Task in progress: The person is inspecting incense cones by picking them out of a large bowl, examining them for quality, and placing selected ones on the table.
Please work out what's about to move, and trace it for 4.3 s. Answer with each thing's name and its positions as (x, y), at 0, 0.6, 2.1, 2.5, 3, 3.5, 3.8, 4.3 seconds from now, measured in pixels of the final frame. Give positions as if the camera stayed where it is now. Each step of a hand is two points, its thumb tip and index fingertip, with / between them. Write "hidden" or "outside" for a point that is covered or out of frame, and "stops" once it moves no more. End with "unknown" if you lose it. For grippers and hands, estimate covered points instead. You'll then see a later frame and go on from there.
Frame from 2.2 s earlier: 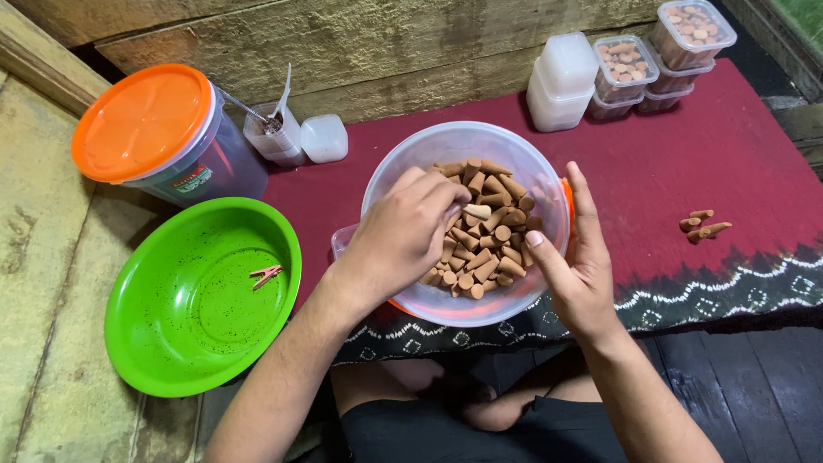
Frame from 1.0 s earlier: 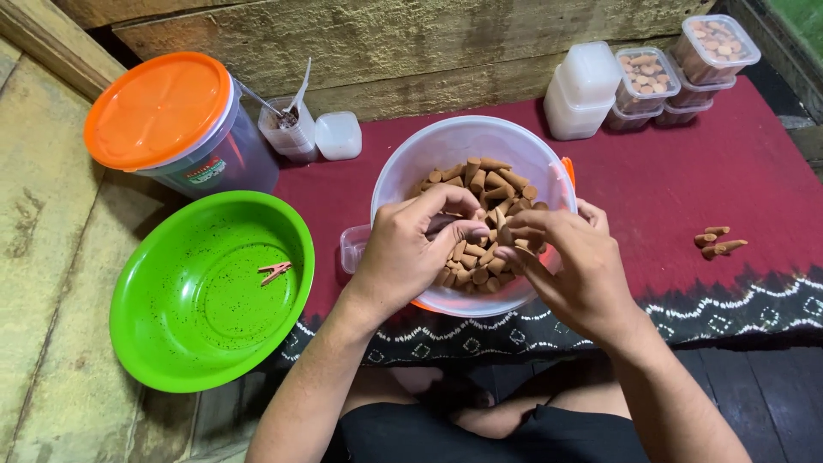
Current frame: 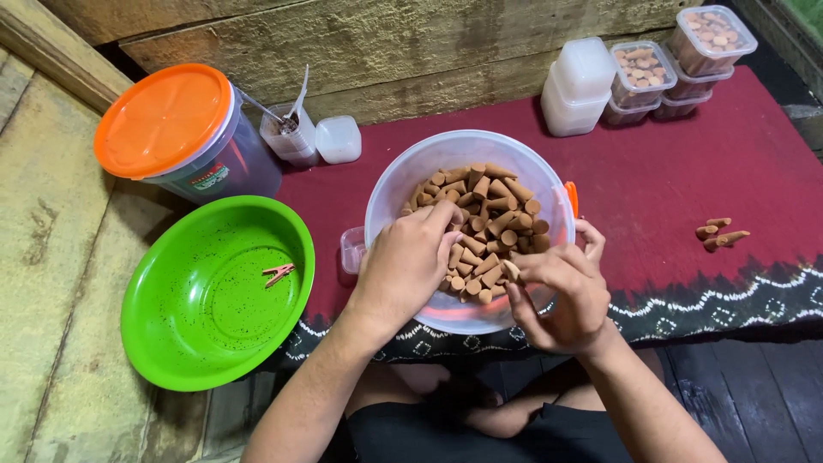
pale tan incense cone: (511, 269) (524, 272) (510, 266) (499, 273) (496, 274) (496, 273) (496, 275) (486, 273)
left hand: (457, 236)/(458, 226) (490, 189)/(494, 183) (478, 256)/(475, 249) (477, 275)/(476, 273) (477, 282)/(474, 276) (474, 279)/(473, 272) (475, 280)/(474, 272) (479, 289)/(471, 283)
right hand: (505, 281)/(518, 276) (516, 284)/(539, 287) (491, 282)/(517, 281) (482, 292)/(508, 285) (491, 304)/(500, 290) (519, 287)/(499, 289) (498, 285)/(498, 289) (488, 288)/(490, 259)

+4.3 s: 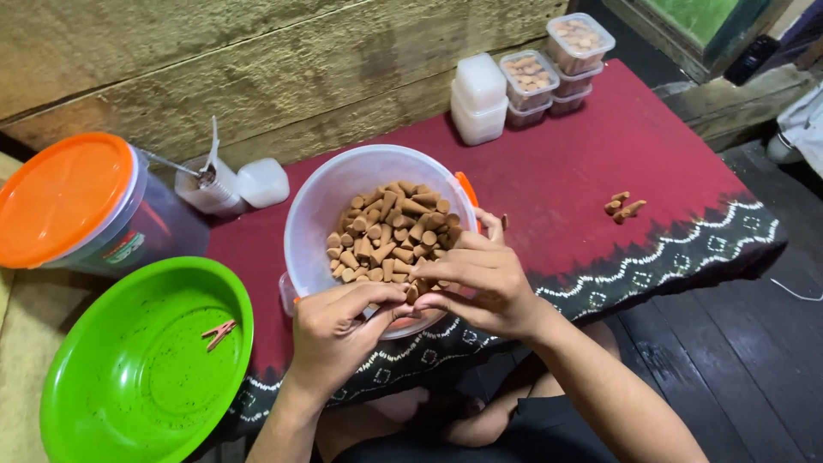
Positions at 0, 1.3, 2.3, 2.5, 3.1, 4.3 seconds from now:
translucent bucket of incense cones with orange handle: (381, 240) (389, 231) (385, 228) (384, 231) (380, 265) (397, 310)
pale tan incense cone: (422, 287) hidden (491, 231) (490, 234) (490, 234) hidden
brown incense cone: (411, 292) (525, 216) (503, 225) (504, 229) (500, 244) (500, 244)
left hand: (413, 305)/(403, 300) (429, 304)/(389, 313) (418, 292)/(395, 308) (413, 291)/(397, 308) (405, 324)/(405, 326) (354, 368)/(297, 305)
right hand: (421, 302)/(417, 274) (531, 219)/(534, 208) (495, 234)/(505, 211) (511, 228)/(516, 217) (521, 238)/(517, 230) (477, 326)/(492, 257)

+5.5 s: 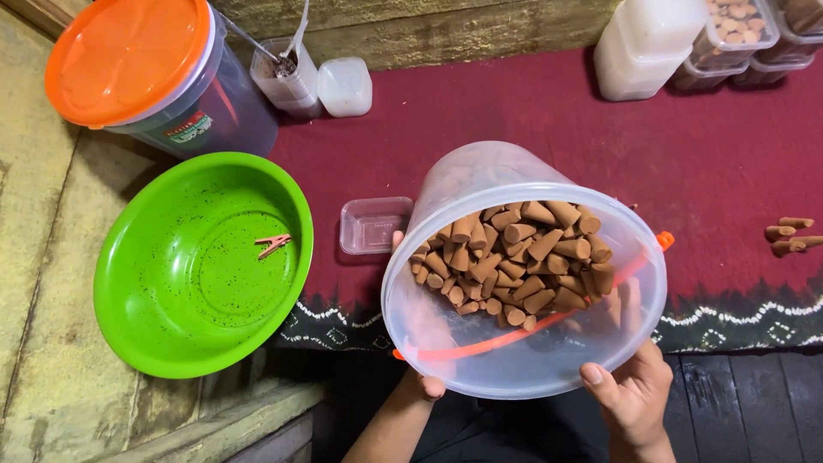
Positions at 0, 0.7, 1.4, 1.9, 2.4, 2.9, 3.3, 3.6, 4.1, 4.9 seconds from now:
translucent bucket of incense cones with orange handle: (518, 277) (521, 281) (535, 291) (527, 277) (542, 281) (541, 264) (538, 265) (543, 269) (530, 261) (521, 237)
left hand: (453, 366)/(424, 286) (453, 354)/(390, 269) (478, 391)/(408, 287) (473, 375)/(408, 283) (467, 372)/(412, 283) (470, 366)/(402, 271) (468, 368)/(406, 277) (474, 381)/(405, 273) (463, 371)/(396, 271) (457, 349)/(403, 268)
right hand: (586, 367)/(609, 302) (592, 367)/(635, 285) (594, 267)/(596, 226) (566, 232)/(535, 179) (568, 300)/(524, 181) (618, 291)/(626, 231) (590, 289)/(587, 268) (568, 292)/(584, 277) (562, 291)/(556, 278) (507, 314)/(495, 302)

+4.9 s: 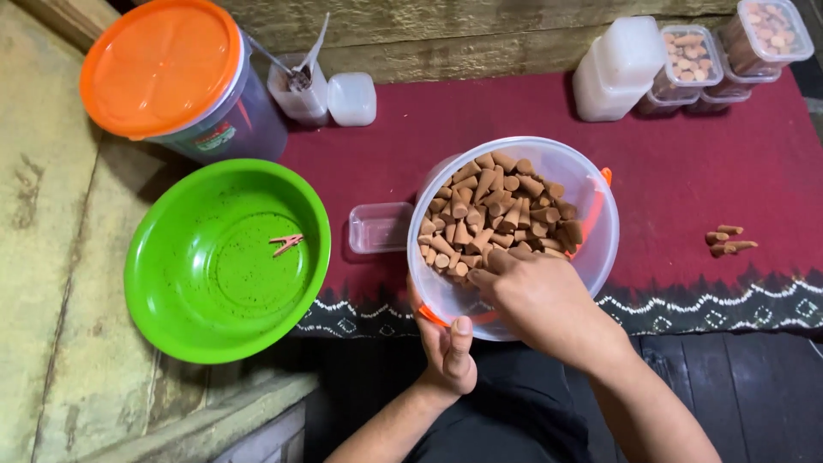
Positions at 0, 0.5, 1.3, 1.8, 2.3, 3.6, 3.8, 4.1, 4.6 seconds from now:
translucent bucket of incense cones with orange handle: (513, 238) (516, 237) (523, 217) (522, 222) (525, 231) (528, 235) (525, 234) stops
left hand: (465, 323)/(418, 261) (465, 318)/(414, 245) (478, 301)/(427, 249) (481, 308)/(426, 254) (484, 314)/(425, 250) (483, 319)/(425, 249) (480, 319)/(424, 253) (475, 318)/(421, 254) (474, 313)/(417, 248)
right hand: (498, 298)/(488, 289) (501, 293)/(497, 287) (534, 264)/(530, 255) (544, 261)/(544, 259) (545, 261)/(527, 249) (546, 273)/(501, 246) (531, 248)/(517, 236) (494, 215)/(508, 214) (557, 245)/(549, 225)

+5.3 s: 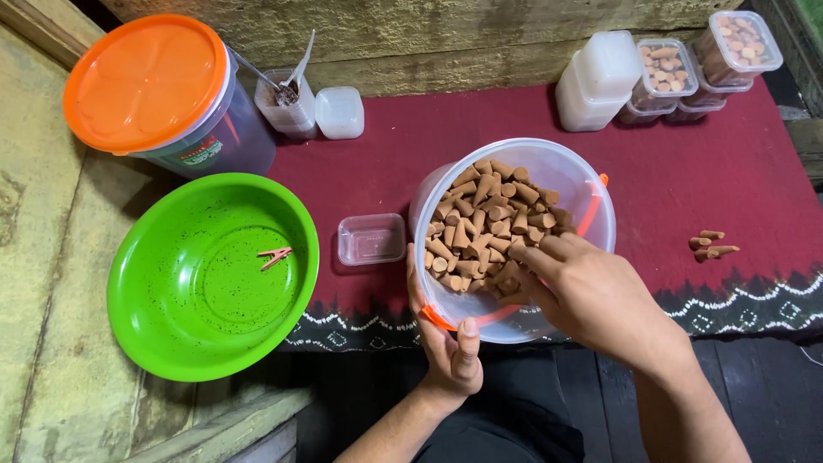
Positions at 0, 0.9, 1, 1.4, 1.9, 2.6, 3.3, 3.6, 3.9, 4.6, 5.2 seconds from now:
right hand: (521, 280)/(514, 253) (462, 218)/(494, 227) (478, 230)/(492, 226) (534, 231)/(517, 213) (553, 208)/(555, 202) (566, 225)/(538, 190) (496, 218)/(475, 206) (496, 210)/(479, 202) (502, 219)/(484, 204) (584, 226)/(548, 194) (596, 229)/(554, 193)

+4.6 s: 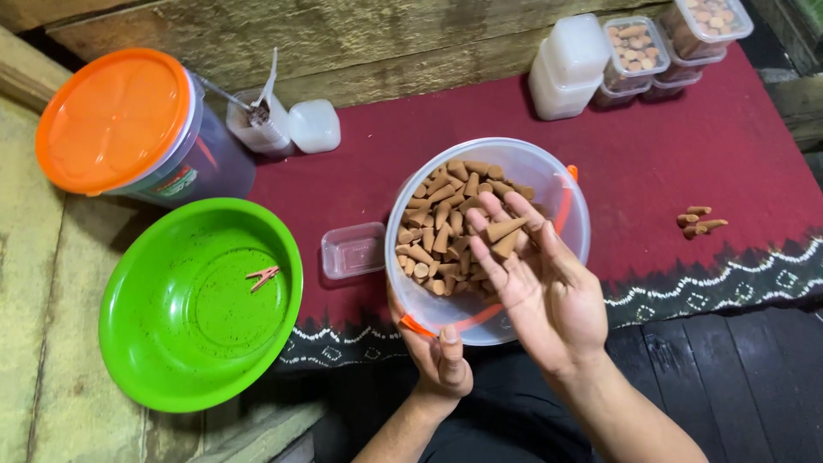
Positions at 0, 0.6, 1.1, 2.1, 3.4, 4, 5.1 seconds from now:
translucent bucket of incense cones with orange handle: (487, 242) (488, 240) (479, 242) (455, 233) (458, 230) (461, 240) (478, 259)
pair of brown incense cones: (505, 235) (506, 244) (565, 282) (583, 225) (578, 229) hidden hidden
left hand: (453, 331)/(398, 276) (453, 330)/(399, 276) (455, 332)/(399, 279) (432, 315)/(380, 271) (432, 310)/(381, 260) (435, 327)/(383, 279) (452, 350)/(388, 289)
right hand: (545, 225)/(507, 195) (556, 228)/(513, 195) (577, 284)/(564, 253) (581, 233)/(581, 223) (578, 239)/(580, 235) (577, 245)/(586, 239) (535, 266)/(543, 243)

